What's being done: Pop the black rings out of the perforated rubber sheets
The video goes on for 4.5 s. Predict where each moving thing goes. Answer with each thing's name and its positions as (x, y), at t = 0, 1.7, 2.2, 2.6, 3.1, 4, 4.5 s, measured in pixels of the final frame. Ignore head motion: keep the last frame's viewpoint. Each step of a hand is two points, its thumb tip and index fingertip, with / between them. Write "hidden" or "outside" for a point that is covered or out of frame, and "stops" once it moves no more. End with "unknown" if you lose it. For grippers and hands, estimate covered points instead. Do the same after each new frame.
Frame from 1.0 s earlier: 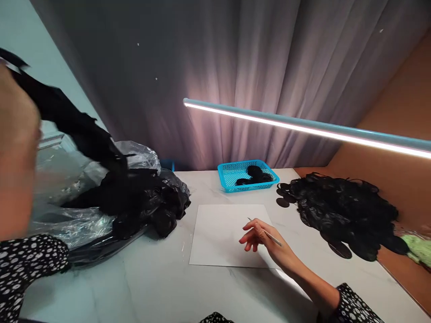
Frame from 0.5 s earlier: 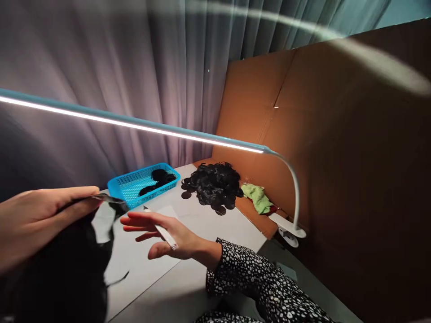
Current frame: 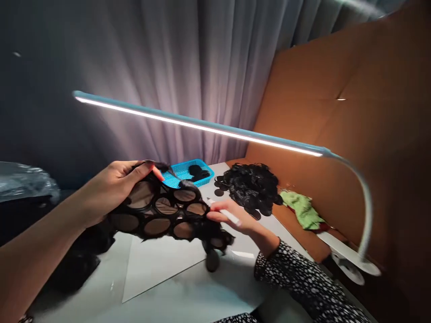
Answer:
black perforated rubber sheet: (162, 211) (177, 267) (173, 243) (168, 244) stops
white pen-like tool: (228, 214) (240, 193) (223, 197) (232, 193) (219, 197) (218, 203) (218, 207)
black ring: hidden (228, 202) (207, 205) (207, 205) (206, 204) (243, 181) hidden
right hand: (206, 214)/(217, 221) (225, 201)/(222, 191) (215, 199)/(213, 200) (222, 189)/(220, 198) (208, 206)/(210, 208) (242, 180)/(241, 182) (208, 214)/(211, 217)

